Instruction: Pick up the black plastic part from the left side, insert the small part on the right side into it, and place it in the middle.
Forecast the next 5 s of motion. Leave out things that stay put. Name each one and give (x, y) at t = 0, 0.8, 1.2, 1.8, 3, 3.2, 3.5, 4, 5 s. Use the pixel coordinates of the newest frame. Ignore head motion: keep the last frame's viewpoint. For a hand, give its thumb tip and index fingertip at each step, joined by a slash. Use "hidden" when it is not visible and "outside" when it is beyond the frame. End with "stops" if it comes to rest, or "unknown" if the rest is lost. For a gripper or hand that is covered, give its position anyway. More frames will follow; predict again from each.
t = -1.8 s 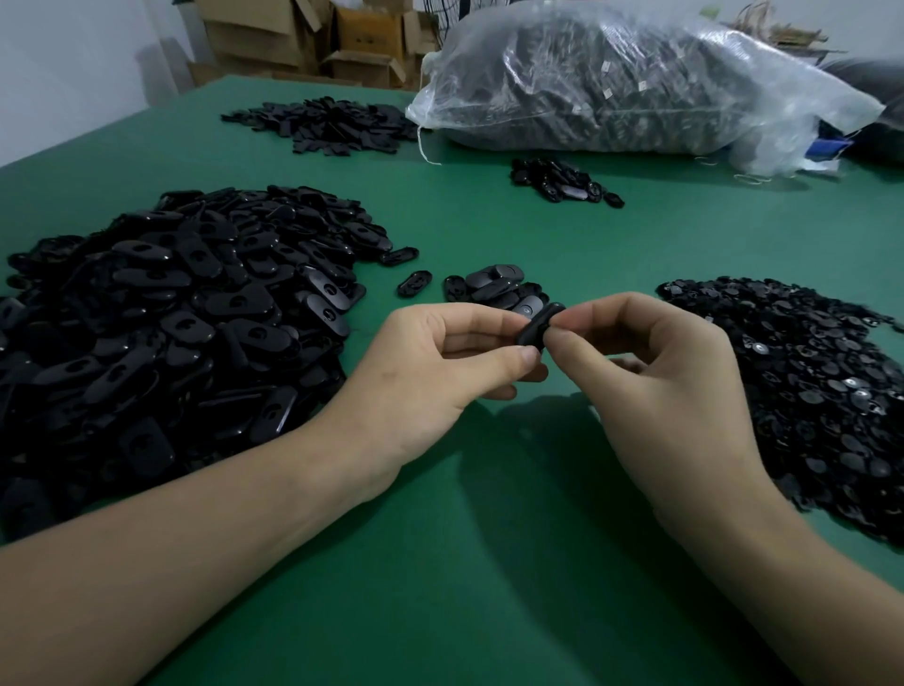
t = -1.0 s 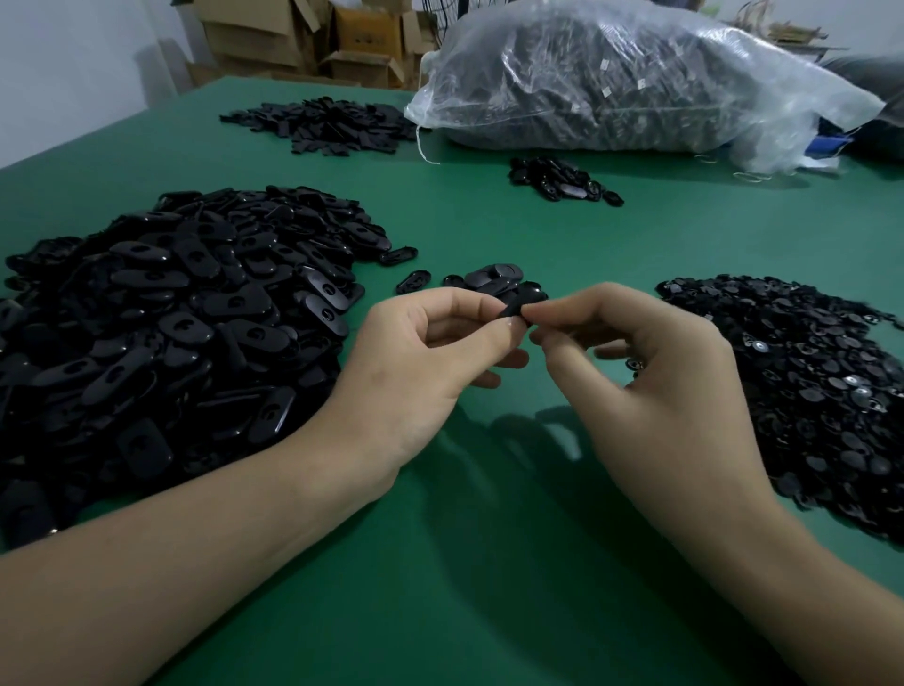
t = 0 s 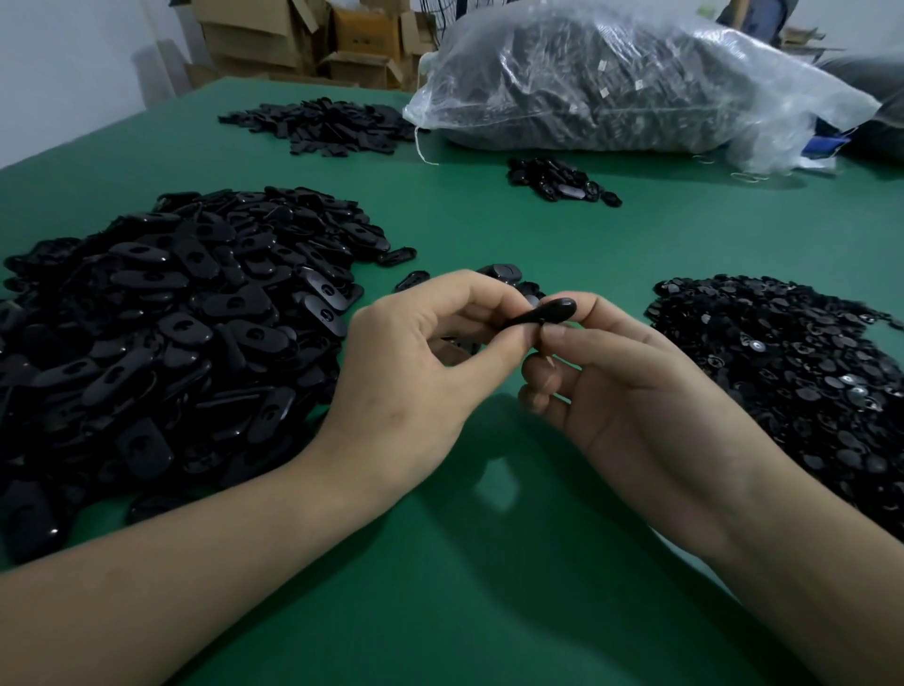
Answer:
black oval plastic shell: (541, 313) (542, 320) (540, 328) (532, 322) (502, 327) (499, 317) stops
black oval plastic shell: hidden hidden hidden hidden (452, 346) (458, 346) (507, 338) (524, 355) (528, 360)
left hand: (532, 328)/(536, 322) (524, 324)/(540, 308) (523, 319)/(531, 311) (515, 336)/(525, 333) (477, 315)/(469, 303) (470, 346)/(467, 334) (489, 329)/(505, 340) (520, 372)/(524, 351) (524, 383)/(529, 362)
right hand: (540, 344)/(541, 320) (541, 352)/(533, 322) (555, 357)/(545, 321) (537, 334)/(552, 347) (554, 320)/(543, 323) (548, 326)/(538, 328) (541, 336)/(530, 340) (593, 333)/(584, 326) (639, 327)/(649, 314)

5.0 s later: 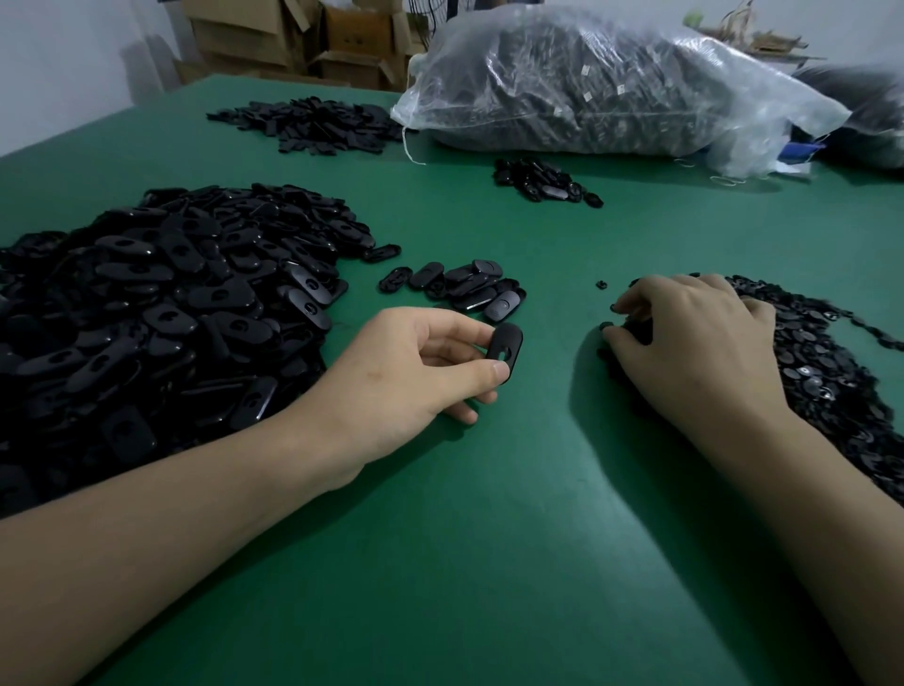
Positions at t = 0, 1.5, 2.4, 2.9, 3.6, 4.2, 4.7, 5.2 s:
black oval plastic shell: (503, 351) (498, 338) (499, 318) (501, 313) (503, 311) (494, 311) (498, 314) (512, 324)
small black round insert: hidden (586, 301) (539, 308) (531, 312) (524, 321) (524, 323) (523, 329) (521, 329)
left hand: (500, 373)/(504, 353) (498, 358)/(505, 325) (489, 337)/(509, 301) (487, 340)/(495, 313) (492, 340)/(490, 319) (482, 312)/(481, 315) (484, 334)/(489, 305) (497, 348)/(504, 324)
right hand: (613, 322)/(623, 309) (588, 304)/(596, 306) (552, 319)/(539, 308) (532, 322)/(537, 299) (535, 333)/(539, 307) (531, 332)/(540, 308) (521, 334)/(538, 315) (524, 343)/(545, 320)

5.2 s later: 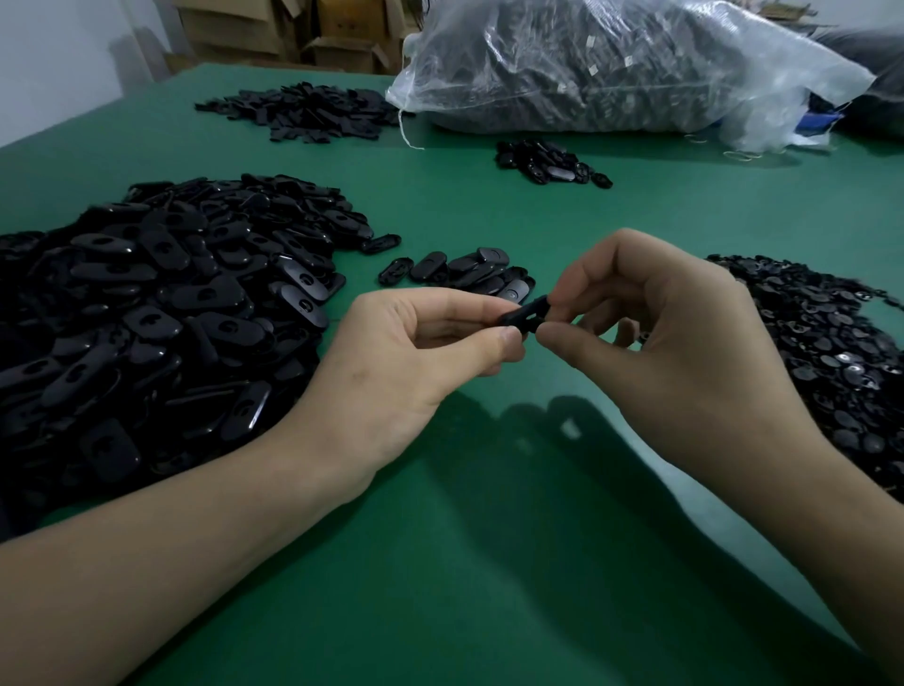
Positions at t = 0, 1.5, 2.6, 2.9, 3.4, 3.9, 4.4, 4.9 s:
black oval plastic shell: (524, 317) (535, 323) (521, 299) (523, 298) (520, 306) (519, 305) (514, 317) (474, 295)
left hand: (508, 344)/(515, 317) (510, 344)/(524, 334) (508, 316)/(520, 299) (503, 311)/(516, 293) (496, 303)/(506, 289) (506, 316)/(522, 314) (515, 343)/(519, 299) (478, 285)/(483, 268)
right hand: (537, 337)/(561, 311) (529, 341)/(557, 332) (528, 335)/(524, 316) (530, 335)/(530, 316) (519, 344)/(527, 323) (518, 331)/(550, 325) (534, 315)/(535, 345) (538, 328)/(538, 317)

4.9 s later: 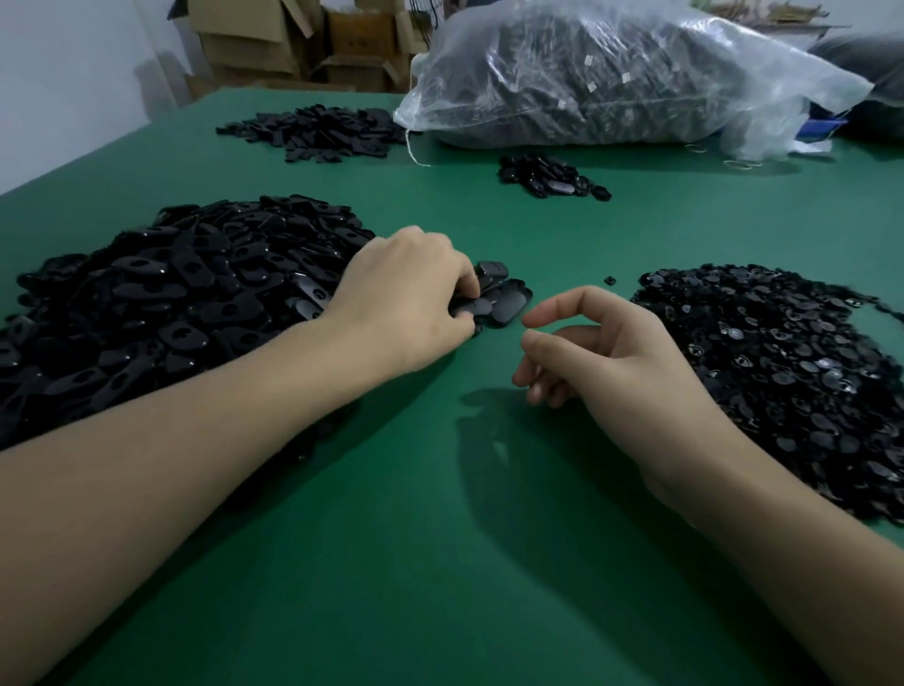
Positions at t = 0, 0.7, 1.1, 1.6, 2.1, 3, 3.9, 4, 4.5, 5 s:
black oval plastic shell: (391, 261) (398, 259) (400, 235) (514, 363) (498, 345) (485, 342) (498, 335) stops
small black round insert: hidden hidden (630, 340) (593, 331) (545, 318) (535, 320) (522, 332) (521, 333) (513, 333) hidden
left hand: (476, 297)/(482, 281) (376, 253)/(385, 254) (383, 225)/(403, 210) (506, 386)/(513, 347) (496, 365)/(516, 328) (483, 346)/(497, 295) (501, 365)/(496, 306) (497, 361)/(494, 305) (493, 348)/(493, 302) (504, 359)/(504, 323)
right hand: (529, 338)/(530, 327) (592, 321)/(588, 297) (593, 336)/(614, 328) (586, 320)/(590, 326) (552, 324)/(557, 314) (553, 340)/(527, 305) (533, 350)/(529, 325) (527, 349)/(527, 328) (518, 348)/(522, 331) (514, 353)/(519, 342)

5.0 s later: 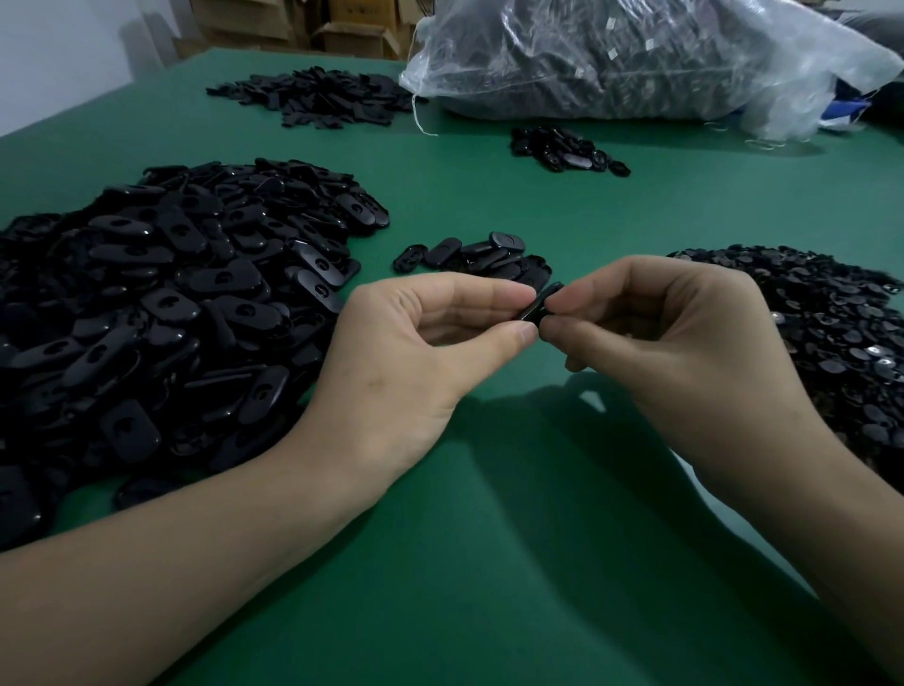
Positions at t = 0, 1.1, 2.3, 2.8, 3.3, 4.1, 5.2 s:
black oval plastic shell: (540, 304) (525, 312) (536, 304) (536, 314) (537, 316) (508, 292) (496, 278)
left hand: (533, 339)/(535, 297) (516, 327)/(522, 291) (528, 325)/(540, 293) (517, 317)/(545, 283) (522, 320)/(542, 298) (510, 304)/(525, 270) (364, 214)/(364, 201)
right hand: (544, 331)/(552, 319) (542, 325)/(534, 315) (547, 341)/(533, 311) (556, 342)/(525, 306) (555, 353)/(520, 319) (560, 293)/(555, 299) (555, 308)/(548, 308)

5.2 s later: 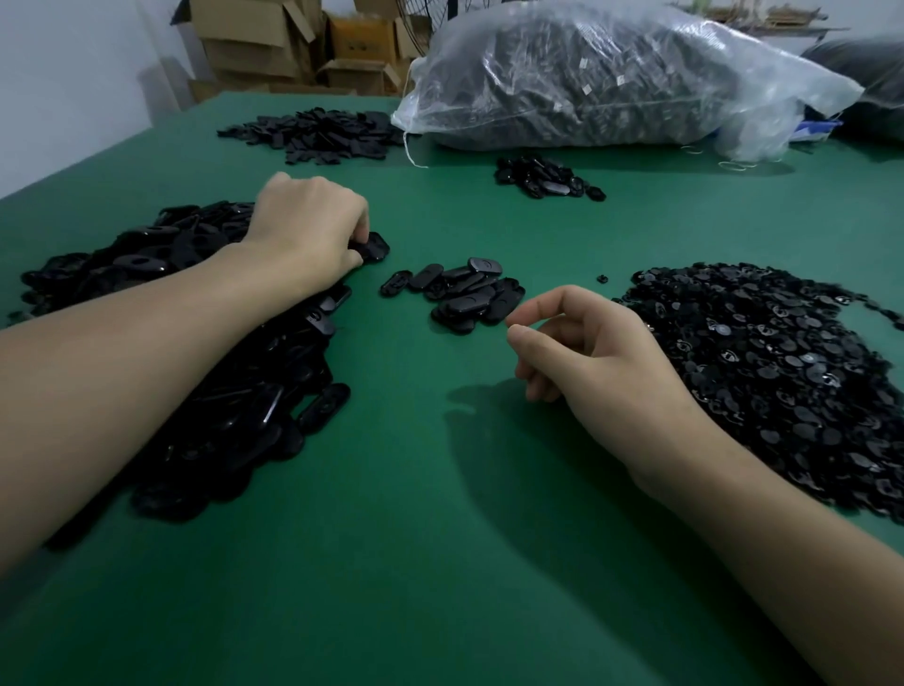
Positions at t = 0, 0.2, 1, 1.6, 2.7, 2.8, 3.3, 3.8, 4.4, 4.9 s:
black oval plastic shell: (362, 249) (372, 250) (498, 370) (485, 350) (480, 354) (478, 355) (485, 371) (474, 341) (483, 339) (500, 335)
small black round insert: (602, 279) (602, 279) (598, 283) hidden (535, 328) (534, 330) (530, 333) (535, 331) (517, 340) (515, 341)
left hand: (355, 245)/(356, 233) (371, 237)/(373, 232) (505, 389)/(503, 358) (487, 363)/(490, 339) (485, 350)/(506, 316) (486, 349)/(505, 316) (498, 353)/(520, 335) (475, 348)/(491, 299) (495, 361)/(482, 309) (496, 357)/(503, 317)
right hand: (514, 326)/(510, 327) (515, 328)/(513, 328) (620, 273)/(623, 275) (539, 316)/(552, 316) (548, 340)/(519, 320) (546, 340)/(520, 326) (546, 341)/(524, 336) (545, 335)/(524, 343) (528, 345)/(522, 352) (530, 345)/(526, 347)

